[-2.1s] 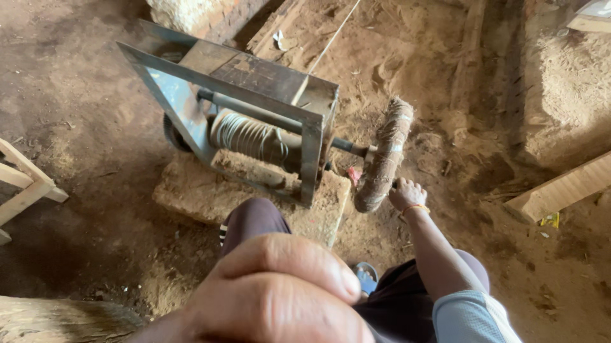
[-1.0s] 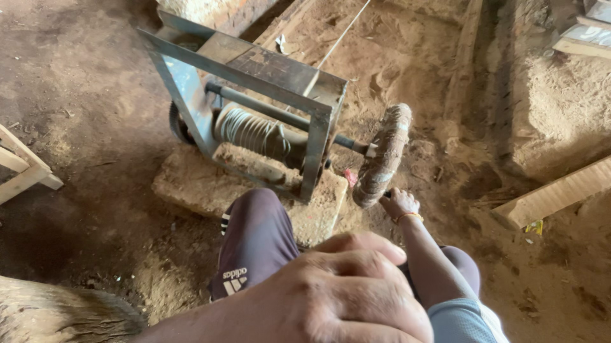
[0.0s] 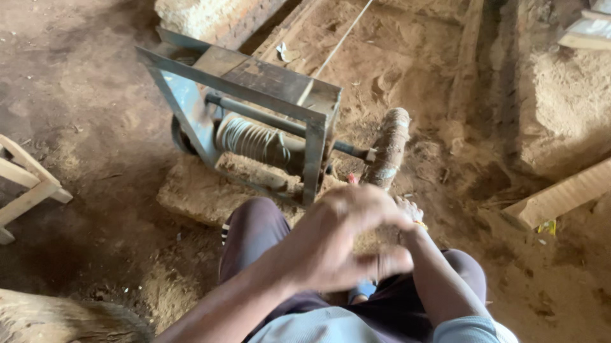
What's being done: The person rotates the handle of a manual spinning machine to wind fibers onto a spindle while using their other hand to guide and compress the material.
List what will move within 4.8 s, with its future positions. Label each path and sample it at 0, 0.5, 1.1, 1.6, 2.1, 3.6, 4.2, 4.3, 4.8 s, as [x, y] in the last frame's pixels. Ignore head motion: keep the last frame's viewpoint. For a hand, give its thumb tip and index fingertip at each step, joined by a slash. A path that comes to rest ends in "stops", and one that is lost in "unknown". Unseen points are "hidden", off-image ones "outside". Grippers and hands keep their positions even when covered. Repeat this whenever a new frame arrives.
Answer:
rope-wrapped hand wheel with crank handle: [387, 155] [384, 153] [384, 150] [384, 146] [385, 145] [391, 137] [393, 131] [394, 130] [388, 158]
left hand: [410, 264]/[408, 226] [427, 162]/[419, 119] [426, 145]/[415, 126] [434, 142]/[421, 117] [437, 135]/[421, 117] [433, 129]/[423, 113] [436, 126]/[425, 111] [435, 126]/[425, 110] [439, 122]/[425, 100]
right hand: [381, 209]/[392, 203] [379, 208]/[391, 207] [385, 214]/[391, 207] [387, 215]/[391, 211] [390, 215]/[394, 213] [378, 168]/[386, 158] [374, 149]/[383, 145] [378, 152]/[386, 142] [380, 157]/[419, 134]

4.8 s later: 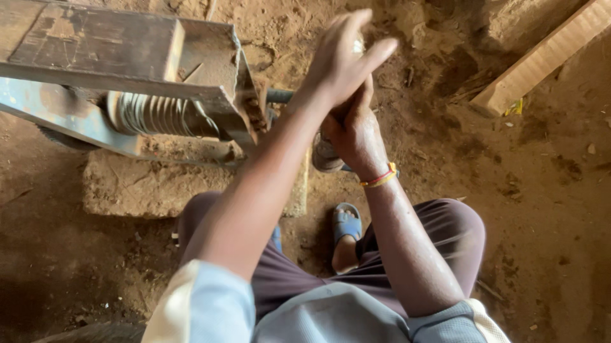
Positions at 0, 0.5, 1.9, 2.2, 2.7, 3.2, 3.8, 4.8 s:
rope-wrapped hand wheel with crank handle: [336, 110] [332, 97] [336, 97] stops
left hand: [394, 40]/[369, 7] [336, 178]/[340, 150] [331, 160]/[326, 122] [326, 167]/[328, 126] [329, 157]/[331, 156] [330, 153]/[330, 157] [327, 165]/[337, 149] [335, 143]/[335, 152]
right hand: [326, 111]/[371, 65] [317, 114]/[366, 65] [330, 55]/[357, 15] [333, 56]/[358, 17] [333, 44]/[354, 14] [331, 40]/[351, 14] [327, 42]/[346, 13] [332, 39]/[329, 39]

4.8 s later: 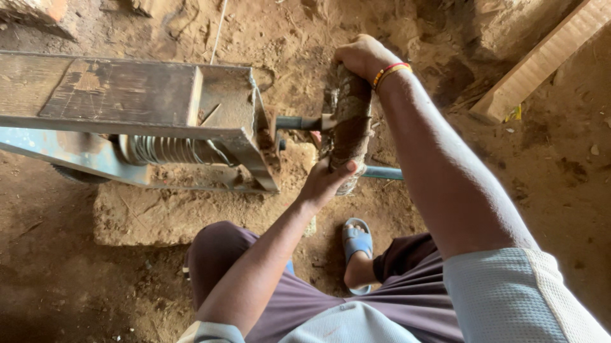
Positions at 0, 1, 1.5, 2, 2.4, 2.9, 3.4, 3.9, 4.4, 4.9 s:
left hand: [350, 168]/[349, 175] [350, 181]/[355, 167] [352, 179]/[355, 161] [352, 167]/[352, 169] [351, 160]/[350, 168] [354, 196]/[350, 180] stops
right hand: [340, 64]/[336, 64] [343, 48]/[359, 33] [328, 94]/[332, 61] [335, 76]/[333, 58] stops

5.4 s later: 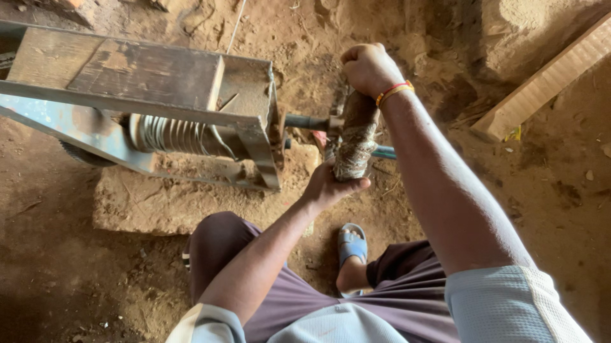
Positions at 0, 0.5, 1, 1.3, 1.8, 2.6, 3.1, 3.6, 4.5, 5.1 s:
rope-wrapped hand wheel with crank handle: [358, 119] [358, 118] [357, 121] [355, 122] [358, 118] [355, 117] [351, 125] [349, 128] [354, 122] [356, 121]
left hand: [365, 184]/[359, 172] [370, 171]/[361, 165] [346, 185]/[334, 164] [348, 192]/[352, 163] [357, 179]/[355, 174] [342, 177]/[341, 141] [338, 176]/[342, 143] [343, 155]/[352, 153] [357, 181]/[351, 174] [353, 195]/[353, 177]
right hand: [350, 68]/[343, 63] [347, 66]/[341, 64] [346, 63]/[339, 61] [344, 62]/[338, 60] [346, 64]/[344, 64] [344, 47]/[349, 51] [393, 76]/[402, 95] [394, 57]/[405, 78] [393, 44]/[407, 58] [392, 43]/[407, 56]

